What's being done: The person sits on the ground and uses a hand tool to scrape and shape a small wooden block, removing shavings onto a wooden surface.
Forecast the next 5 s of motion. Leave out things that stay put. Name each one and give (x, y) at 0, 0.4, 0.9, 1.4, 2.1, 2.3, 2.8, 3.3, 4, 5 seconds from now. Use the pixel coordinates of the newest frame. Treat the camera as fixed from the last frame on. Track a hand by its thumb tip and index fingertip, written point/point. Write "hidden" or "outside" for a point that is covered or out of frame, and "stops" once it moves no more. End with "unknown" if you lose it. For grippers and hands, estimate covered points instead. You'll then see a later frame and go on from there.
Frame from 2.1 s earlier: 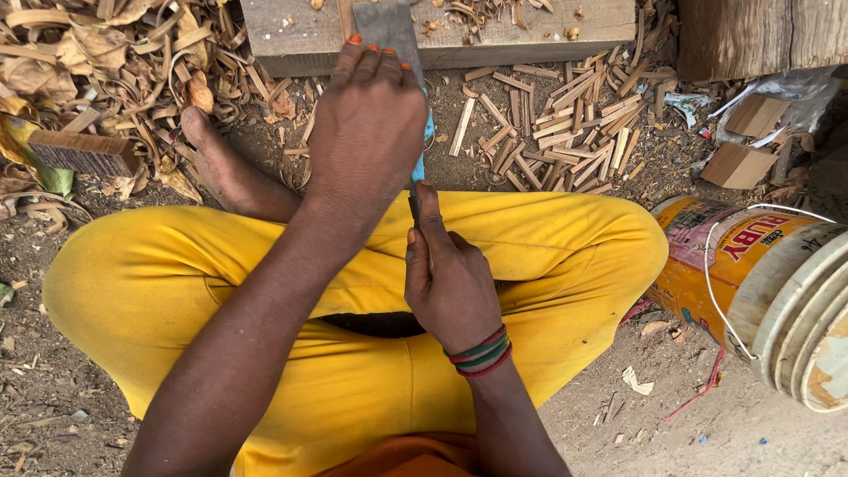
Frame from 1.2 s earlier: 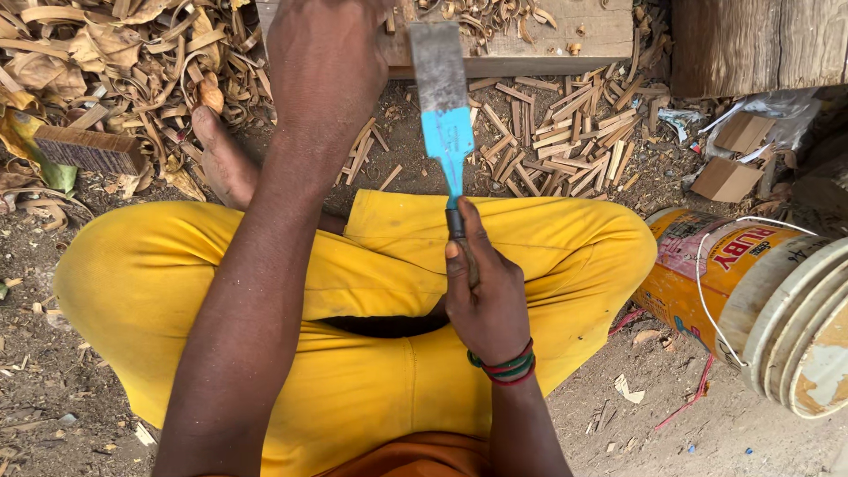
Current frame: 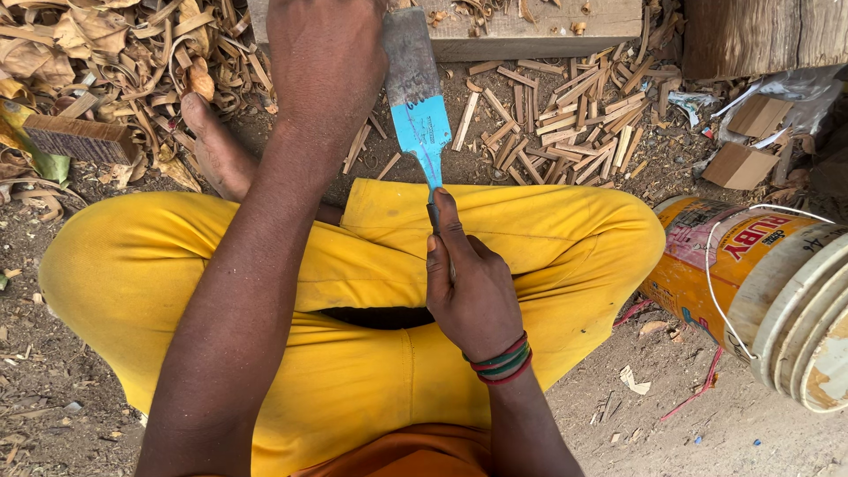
wide chisel with blue-painted blade: (423, 130) (417, 136) (402, 67) (469, 135) (441, 135) (439, 135) (429, 141) (415, 145) (415, 114) (462, 135)
small wooden strip workpiece: hidden hidden hidden outside hidden hidden hidden hidden (343, 0) outside
left hand: (348, 23)/(360, 4) (404, 97)/(397, 72) (380, 35)/outside (369, 46)/(380, 15) (368, 28)/(382, 9) (368, 24)/(385, 1) (354, 33)/(384, 2) (358, 33)/outside (388, 76)/(393, 50) (367, 40)/(384, 7)
right hand: (432, 242)/(442, 188) (418, 240)/(428, 186) (379, 178)/(398, 118) (457, 232)/(471, 186) (442, 238)/(455, 195) (440, 240)/(454, 195) (434, 250)/(446, 205) (422, 256)/(432, 203) (412, 230)/(425, 170) (454, 240)/(470, 193)

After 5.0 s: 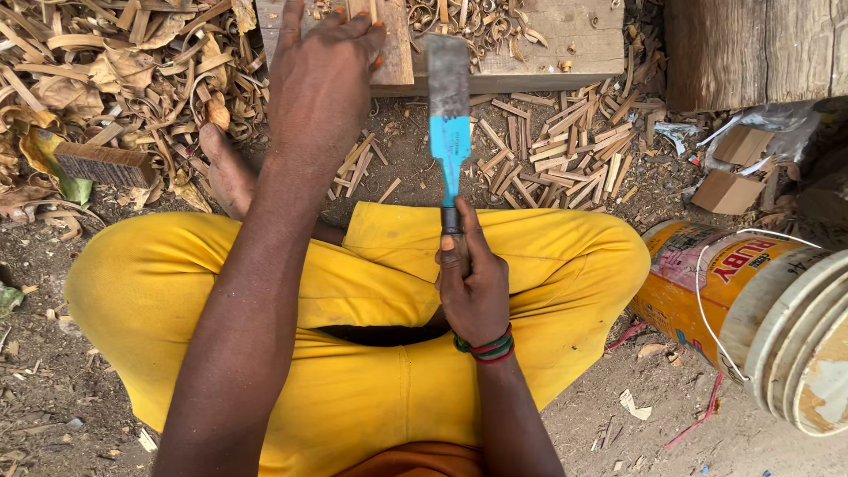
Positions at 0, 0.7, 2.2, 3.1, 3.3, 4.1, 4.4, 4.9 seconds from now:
wide chisel with blue-painted blade: (450, 144) (436, 150) (409, 154) (417, 150) (419, 149) (422, 149) (419, 156) (416, 151)
small wooden strip workpiece: (374, 12) hidden (387, 31) (397, 30) (398, 30) (397, 23) (400, 30) (399, 31)
left hand: (364, 62)/(379, 32) (367, 51)/(385, 31) (363, 63)/(382, 19) (355, 62)/(380, 17) (355, 62)/(377, 21) (350, 48)/(376, 24) (355, 57)/(380, 29) (355, 59)/(381, 20)
right hand: (444, 242)/(459, 199) (433, 255)/(452, 207) (415, 268)/(431, 214) (430, 246)/(436, 221) (435, 247)/(441, 224) (435, 244)/(443, 202) (427, 261)/(436, 214) (427, 254)/(435, 211)

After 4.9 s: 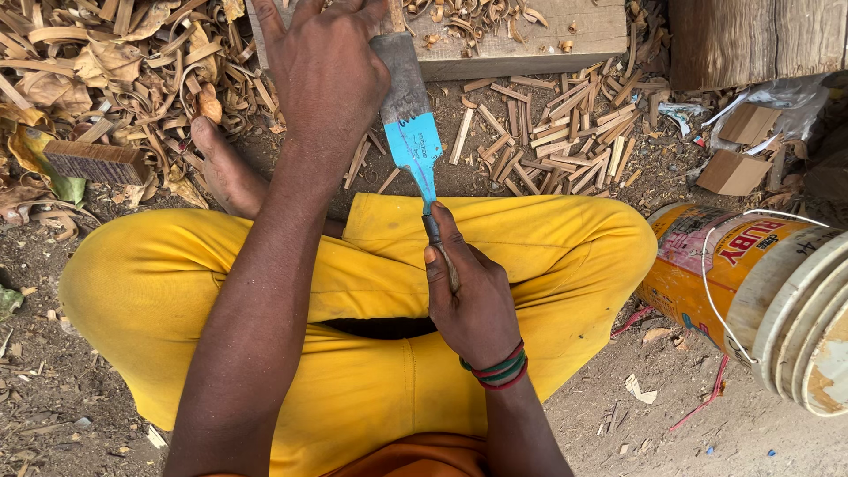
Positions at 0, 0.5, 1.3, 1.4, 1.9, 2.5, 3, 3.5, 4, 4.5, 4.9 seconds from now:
wide chisel with blue-painted blade: (415, 144) (415, 136) (402, 76) (420, 92) (448, 131) (436, 132) (448, 132) (445, 134) stops
small wooden strip workpiece: (395, 16) (370, 11) (372, 3) (372, 2) outside (382, 11) (391, 25) (391, 25) (391, 25) outside (392, 2)
left hand: (350, 47)/(375, 4) (400, 101)/(398, 59) (381, 57)/(398, 19) (356, 35)/(374, 1) (366, 55)/(375, 24) (384, 43)/outside (410, 303)/(417, 293) (400, 308)/(397, 306) (416, 301)/(395, 293) (400, 75)/(392, 16) (381, 64)/(389, 30)
right hand: (429, 251)/(436, 207) (411, 242)/(422, 189) (396, 190)/(409, 134) (425, 202)/(438, 153) (449, 234)/(461, 192) (433, 240)/(455, 188) (452, 234)/(465, 190) (450, 238)/(463, 191) (451, 240)/(467, 192) (450, 238)/(464, 195) (445, 243)/(463, 199)

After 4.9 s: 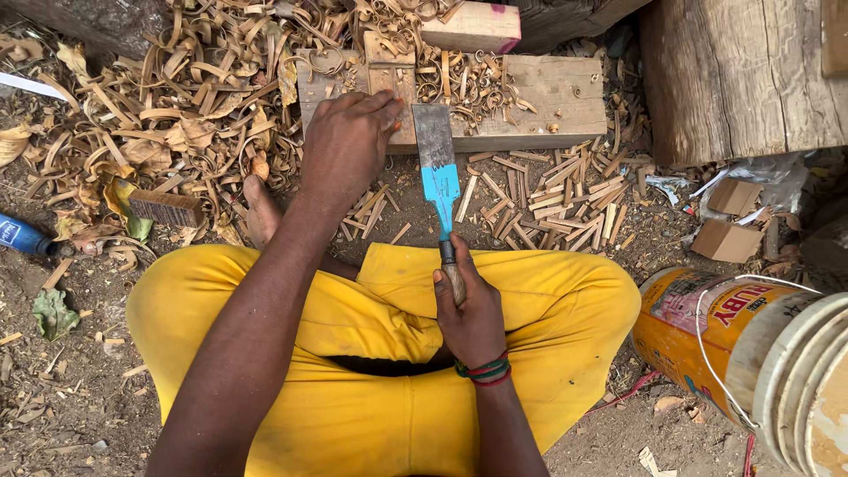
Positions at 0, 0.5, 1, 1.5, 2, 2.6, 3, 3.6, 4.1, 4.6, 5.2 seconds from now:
wide chisel with blue-painted blade: (440, 187) (438, 196) (435, 193) (434, 193) (420, 187) (411, 147) (420, 152) (439, 189) (430, 189) (420, 186) (415, 154)
left hand: (390, 131)/(398, 108) (384, 124)/(397, 109) (383, 119)/(393, 104) (373, 116)/(391, 98) (378, 121)/(396, 99) (391, 129)/(393, 109) (374, 113)/(388, 86) (391, 121)/(394, 103) (373, 117)/(388, 92) (369, 117)/(389, 86) (399, 136)/(399, 112)
right hand: (437, 273)/(454, 236) (438, 288)/(455, 241) (439, 282)/(454, 240) (440, 286)/(453, 245) (427, 279)/(437, 228) (402, 237)/(417, 187) (414, 239)/(431, 197) (441, 276)/(455, 238) (438, 277)/(450, 239) (424, 278)/(437, 233) (401, 241)/(417, 191)

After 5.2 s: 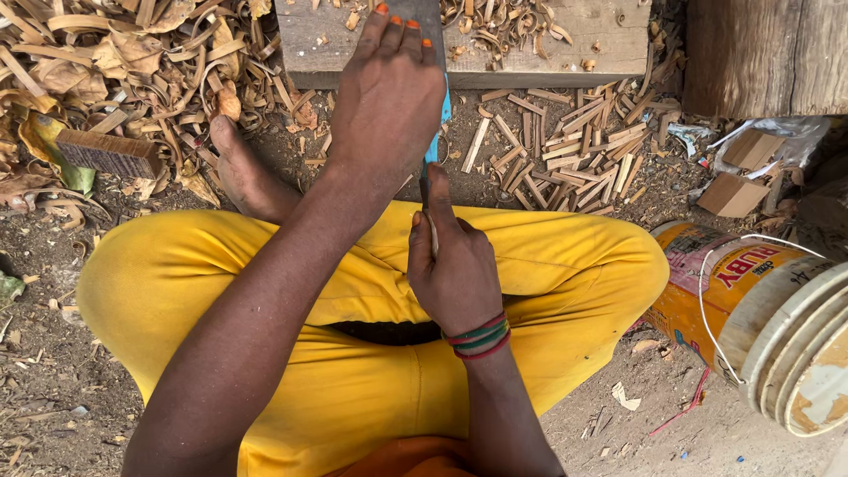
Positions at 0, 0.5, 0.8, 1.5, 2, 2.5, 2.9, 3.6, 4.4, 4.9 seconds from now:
wide chisel with blue-painted blade: (435, 109) (461, 107) (476, 149) (459, 156) (446, 157) (430, 160) (428, 159) (427, 158) (433, 163) (434, 162)
small wooden strip workpiece: (417, 24) (410, 26) (416, 25) (428, 25) (430, 27) (427, 29) (433, 46) (432, 48) (431, 35) (432, 39)
left hand: (413, 81)/(413, 48) (389, 49)/(406, 9) (404, 55)/(413, 28) (395, 49)/(408, 24) (386, 62)/(411, 20) (388, 67)/(413, 21) (389, 62)/(413, 19) stops
right hand: (416, 220)/(439, 160) (444, 215)/(465, 165) (465, 248)/(485, 205) (461, 260)/(477, 218) (446, 267)/(459, 220) (436, 270)/(451, 221) (436, 271)/(449, 222) (436, 271)/(449, 223) (443, 270)/(453, 226) (446, 268)/(455, 226)

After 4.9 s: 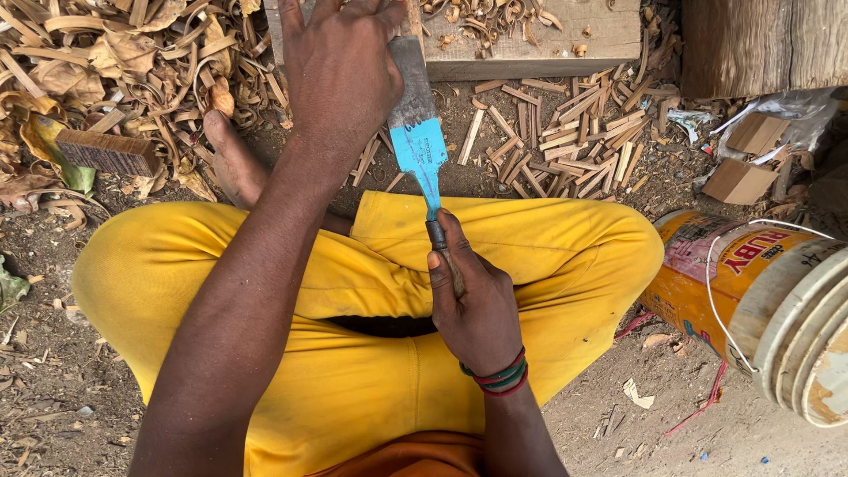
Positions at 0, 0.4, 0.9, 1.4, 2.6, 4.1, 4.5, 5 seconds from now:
wide chisel with blue-painted blade: (419, 150) (416, 146) (419, 145) (416, 145) (463, 121) (414, 80) (470, 102) (424, 142)
small wooden strip workpiece: (415, 24) (415, 25) (413, 18) (408, 18) (390, 12) stops
left hand: (373, 46)/(394, 2) (373, 49)/(394, 1) (371, 49)/(391, 6) (370, 47)/(391, 1) (345, 25)/outside (397, 59)/(400, 14) (359, 39)/outside (382, 81)/(411, 54)
right hand: (434, 258)/(443, 215) (431, 252)/(440, 207) (432, 253)/(443, 210) (433, 254)/(438, 210) (459, 228)/(474, 184) (404, 187)/(411, 135) (457, 211)/(471, 167) (430, 248)/(438, 201)

